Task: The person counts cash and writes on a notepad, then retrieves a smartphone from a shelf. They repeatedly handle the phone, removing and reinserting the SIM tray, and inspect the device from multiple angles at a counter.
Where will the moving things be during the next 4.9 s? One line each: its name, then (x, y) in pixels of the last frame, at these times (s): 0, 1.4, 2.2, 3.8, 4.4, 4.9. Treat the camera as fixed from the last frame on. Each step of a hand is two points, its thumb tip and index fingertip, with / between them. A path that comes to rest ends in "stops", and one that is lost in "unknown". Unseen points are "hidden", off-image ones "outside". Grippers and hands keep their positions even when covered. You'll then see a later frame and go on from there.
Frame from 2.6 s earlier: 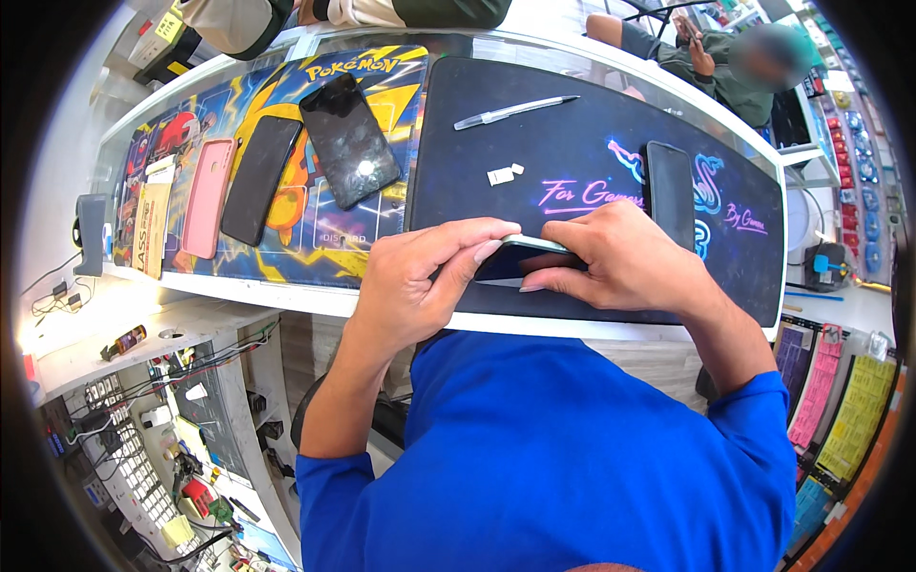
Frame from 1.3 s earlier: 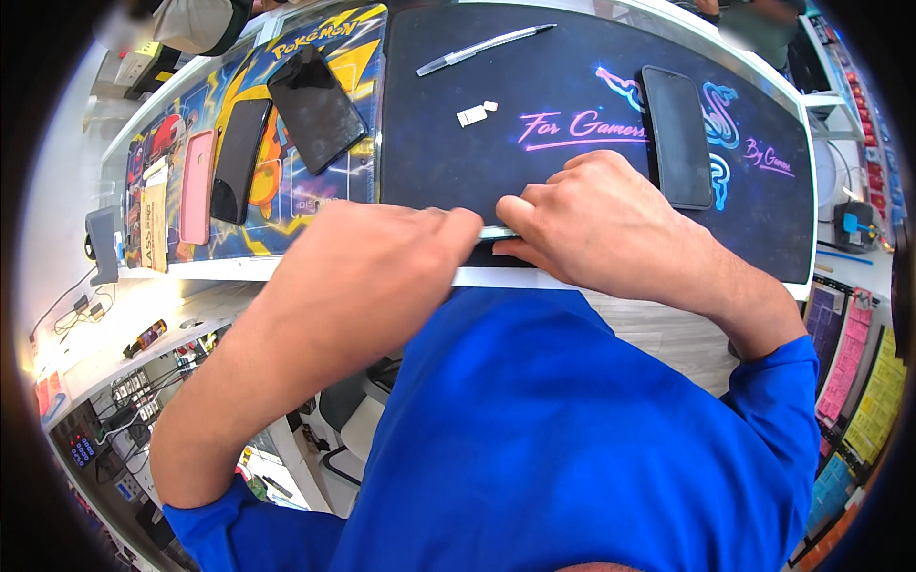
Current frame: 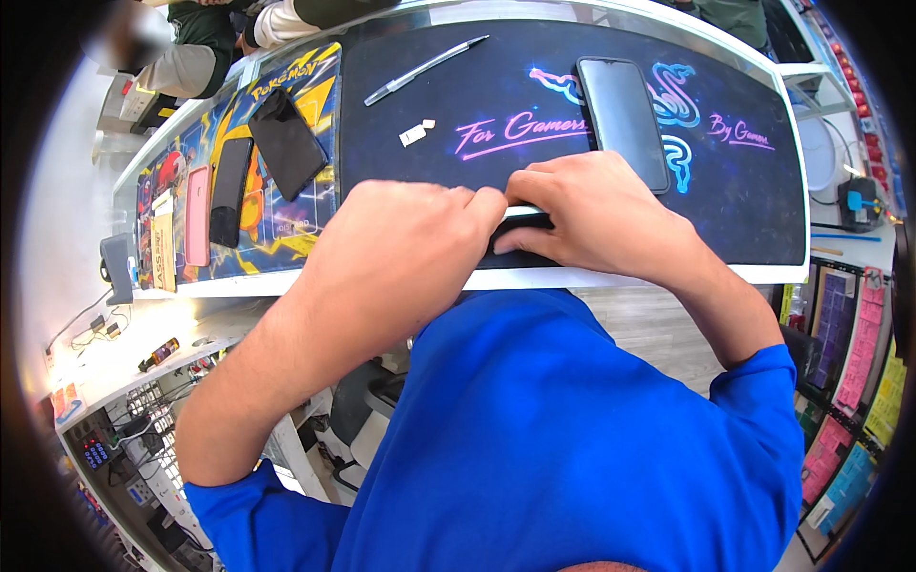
mint green smartphone: (521, 229) (474, 172) (429, 197) (468, 226) (456, 166) (393, 194)
left hand: (470, 231)/(477, 213) (439, 163)/(463, 113) (368, 184)/(386, 165) (408, 210)/(402, 200) (334, 156)/(440, 137) (282, 137)/(348, 105)
right hand: (518, 239)/(529, 211) (495, 191)/(504, 147) (441, 210)/(463, 173) (479, 238)/(470, 184) (500, 211)/(508, 184) (477, 275)/(452, 212)

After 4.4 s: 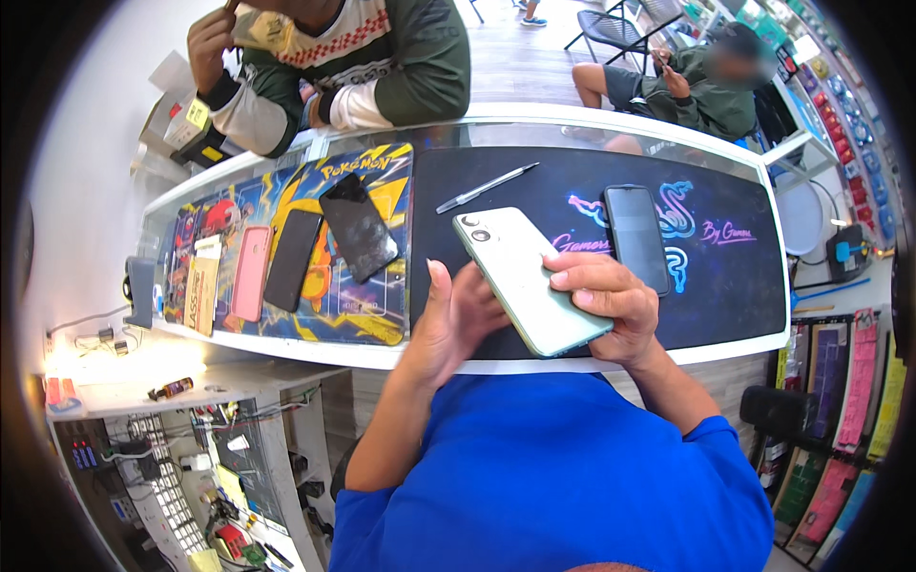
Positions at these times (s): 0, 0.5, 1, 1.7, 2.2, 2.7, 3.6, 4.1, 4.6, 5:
mint green smartphone: (531, 280) (471, 293) (460, 319) (491, 295) (490, 288) (491, 294) (490, 301) (495, 300) (509, 305) (516, 307)
left hand: (426, 254)/(501, 247) (390, 229)/(430, 207) (386, 258)/(399, 241) (497, 278)/(408, 229) (519, 293)/(412, 228) (512, 299)/(414, 238) (522, 317)/(413, 250) (532, 316)/(419, 239) (543, 328)/(443, 240) (547, 338)/(460, 238)
right hand: (556, 314)/(572, 298) (528, 361)/(515, 312) (537, 372)/(495, 335) (562, 346)/(530, 303) (556, 343)/(525, 287) (568, 363)/(519, 293) (567, 368)/(515, 299) (566, 366)/(522, 303) (576, 359)/(530, 308) (549, 296)/(509, 250)

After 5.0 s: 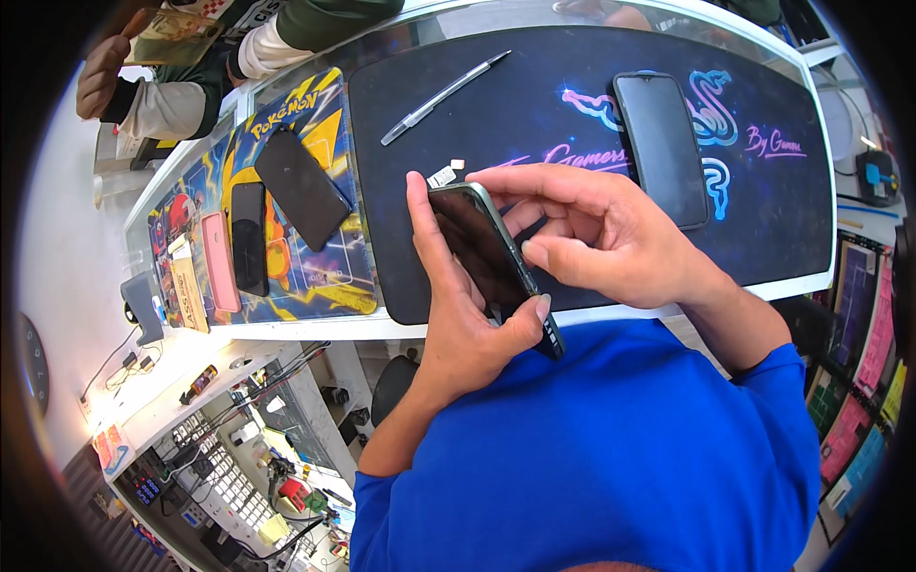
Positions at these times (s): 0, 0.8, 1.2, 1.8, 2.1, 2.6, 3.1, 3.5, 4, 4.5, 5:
mint green smartphone: (495, 266) (504, 268) (505, 268) (504, 268) (501, 258) (472, 251) (454, 250) (458, 260) (458, 259) (456, 258) (464, 258)
left hand: (542, 301)/(413, 177) (546, 306)/(424, 181) (550, 308)/(427, 180) (543, 305)/(424, 184) (538, 285)/(424, 184) (513, 273)/(392, 179) (480, 270)/(369, 187) (488, 281)/(378, 181) (492, 283)/(376, 181) (500, 294)/(374, 188) (506, 290)/(384, 186)
right hand: (536, 254)/(476, 186) (546, 298)/(506, 228) (551, 301)/(503, 230) (564, 287)/(527, 244) (552, 270)/(528, 256) (542, 264)/(516, 253) (533, 263)/(516, 267) (538, 273)/(500, 261) (525, 273)/(498, 257) (529, 330)/(488, 270) (541, 330)/(486, 265)

